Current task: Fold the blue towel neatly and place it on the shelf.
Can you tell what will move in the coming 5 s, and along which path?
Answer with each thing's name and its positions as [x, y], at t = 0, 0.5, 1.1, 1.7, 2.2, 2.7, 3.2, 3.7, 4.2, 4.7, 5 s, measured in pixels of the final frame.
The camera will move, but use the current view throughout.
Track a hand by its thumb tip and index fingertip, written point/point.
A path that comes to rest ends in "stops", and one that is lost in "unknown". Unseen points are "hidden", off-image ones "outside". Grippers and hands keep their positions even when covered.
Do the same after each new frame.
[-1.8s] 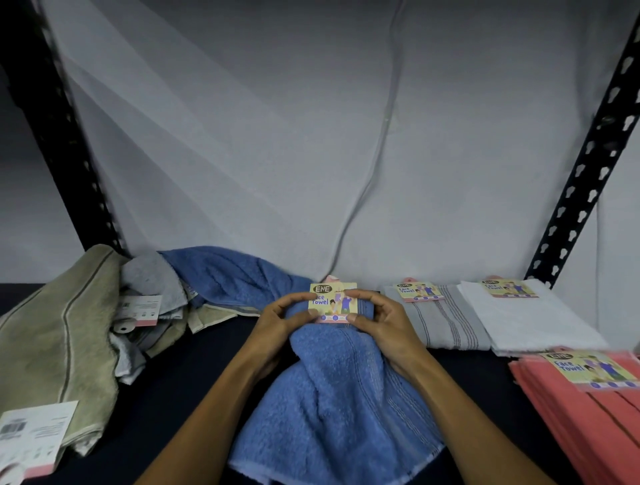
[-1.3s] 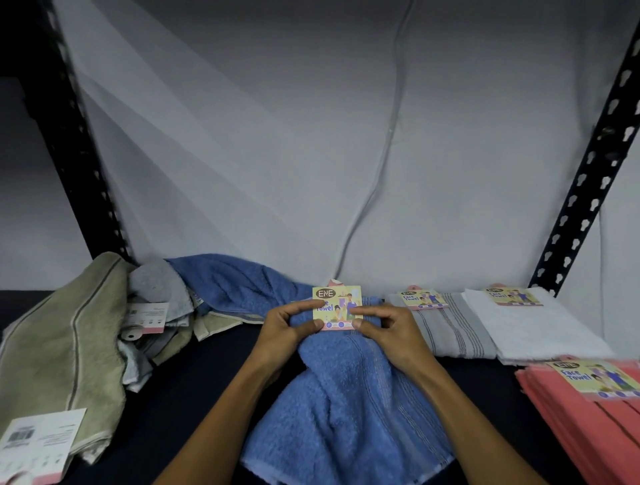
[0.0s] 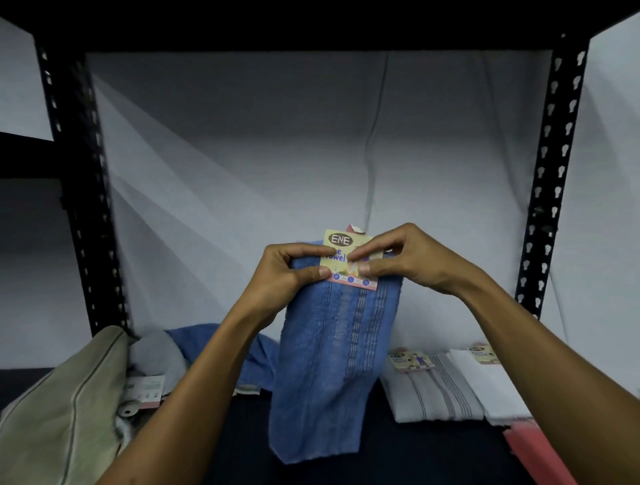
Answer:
blue striped face towel: [332, 350] [355, 323] [339, 371] [295, 434] [331, 438] [343, 452] [349, 464] [352, 465] [354, 467] [350, 462] [349, 462]
left hand: [330, 270]/[333, 252] [335, 366]/[341, 354] [254, 349]/[256, 338] [216, 436]/[217, 434] [278, 483]/outside outside outside outside outside outside outside
right hand: [359, 266]/[349, 255] [377, 247]/[369, 238] [416, 336]/[414, 330] [362, 368]/[352, 359] [353, 359]/[345, 344] outside outside outside outside outside outside

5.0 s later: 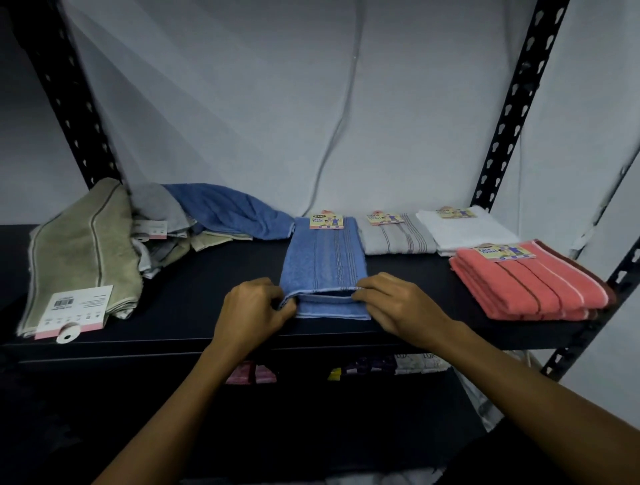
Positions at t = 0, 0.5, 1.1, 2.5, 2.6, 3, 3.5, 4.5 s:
blue striped face towel: [324, 263] [324, 261] [322, 259] [321, 261] [321, 261] [318, 259] [317, 272] [335, 301]
left hand: [293, 297]/[273, 313] [302, 306]/[293, 307] [292, 305]/[292, 309] [316, 290]/[310, 262] [314, 293]/[307, 263] [312, 287]/[301, 261] [312, 299]/[301, 275] [312, 268]/[317, 268]
right hand: [365, 296]/[357, 293] [366, 313]/[354, 300] [361, 315]/[357, 309] [335, 270]/[339, 258] [323, 276]/[331, 260] [318, 283]/[348, 260] [325, 300]/[344, 271] [339, 299]/[346, 269]

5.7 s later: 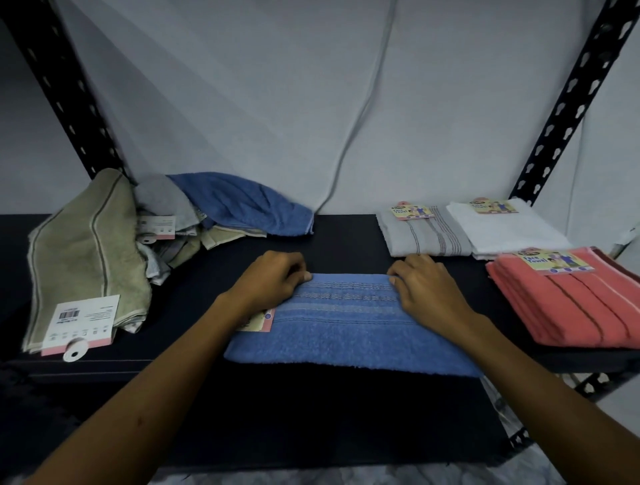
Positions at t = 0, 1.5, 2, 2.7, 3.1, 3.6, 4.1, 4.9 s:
blue striped face towel: [350, 322] [356, 319] [355, 305] [355, 305] [355, 305] [355, 305] [359, 308] [342, 337]
left hand: [310, 274]/[299, 278] [324, 295]/[320, 294] [322, 297]/[315, 268] [325, 304]/[310, 265] [323, 304]/[311, 267] [327, 308]/[312, 269] [313, 321]/[277, 280] [268, 304]/[265, 292]
right hand: [396, 280]/[394, 281] [347, 296]/[355, 291] [340, 298]/[348, 268] [416, 295]/[432, 266] [340, 310]/[349, 274] [414, 313]/[426, 277] [402, 299]/[401, 273] [378, 327]/[394, 304]

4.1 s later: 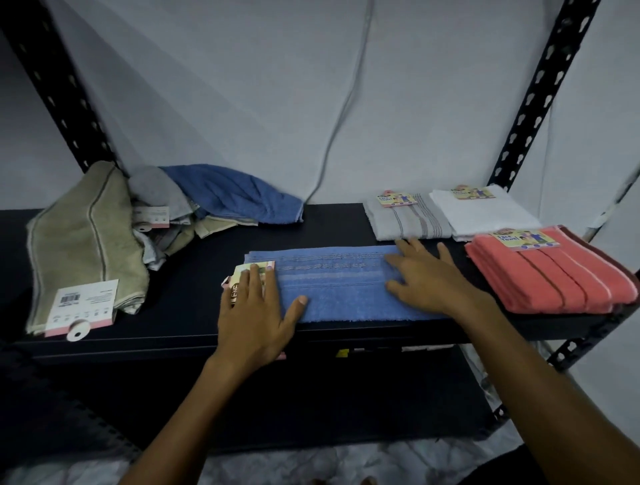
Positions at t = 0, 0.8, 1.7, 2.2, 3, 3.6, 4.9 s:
blue striped face towel: [345, 284] [328, 309] [317, 351] [315, 340] [318, 271] [327, 272] [342, 273]
left hand: [302, 296]/[268, 263] [259, 282]/[256, 272] [292, 388]/[288, 369] [283, 364]/[285, 344] [268, 239]/[257, 211] [273, 234]/[267, 210] [304, 303]/[317, 271]
right hand: [386, 276]/[385, 254] [363, 301]/[378, 281] [361, 370]/[353, 346] [362, 357]/[355, 337] [380, 239]/[379, 204] [372, 234]/[372, 219] [378, 275]/[376, 262]

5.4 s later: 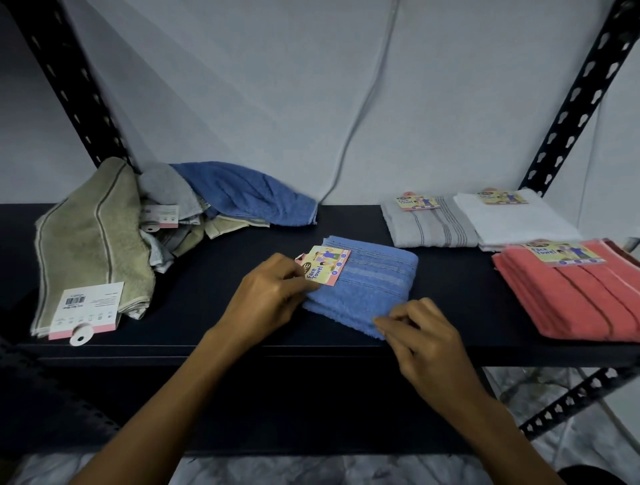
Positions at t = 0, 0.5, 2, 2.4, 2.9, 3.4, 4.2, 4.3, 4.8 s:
blue striped face towel: [360, 284] [362, 286] [369, 296] [441, 303] [458, 300] [458, 298] [467, 294] stops
left hand: [304, 298]/[314, 285] [310, 283]/[316, 278] [288, 288]/[288, 272] [355, 284]/[343, 260] [378, 284]/[367, 259] [379, 285]/[368, 260] [367, 290]/[366, 266] [342, 287]/[340, 264] [138, 253]/[138, 250]
right hand: [388, 326]/[379, 317] [386, 300]/[384, 288] [338, 308]/[318, 277] [408, 306]/[395, 266] [422, 288]/[423, 256] [421, 285]/[421, 254] [419, 271]/[418, 276] [391, 269]/[390, 260] [215, 267]/[211, 253]

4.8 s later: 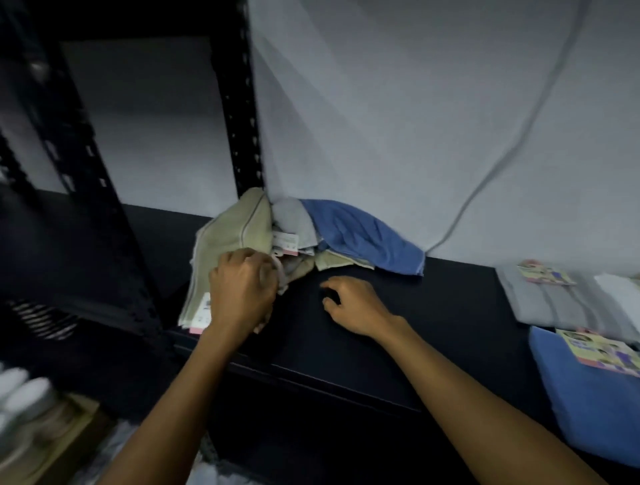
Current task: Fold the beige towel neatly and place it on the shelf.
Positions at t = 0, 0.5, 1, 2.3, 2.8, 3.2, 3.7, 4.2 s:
beige striped face towel: [230, 255] [230, 257] [233, 237] [324, 197] [427, 219] [408, 213] [420, 232] [438, 235]
left hand: [270, 275]/[267, 271] [255, 313]/[248, 306] [215, 269]/[226, 258] [327, 76]/[334, 74] [410, 122]/[397, 70] [399, 88]/[403, 72] [439, 134]/[450, 112] [384, 261]/[396, 251]
right hand: [324, 299]/[320, 284] [314, 290]/[310, 279] [292, 277]/[284, 258] [328, 106]/[338, 95] [449, 102]/[439, 125] [488, 130]/[497, 87] [516, 123]/[493, 105] [576, 176]/[563, 143]

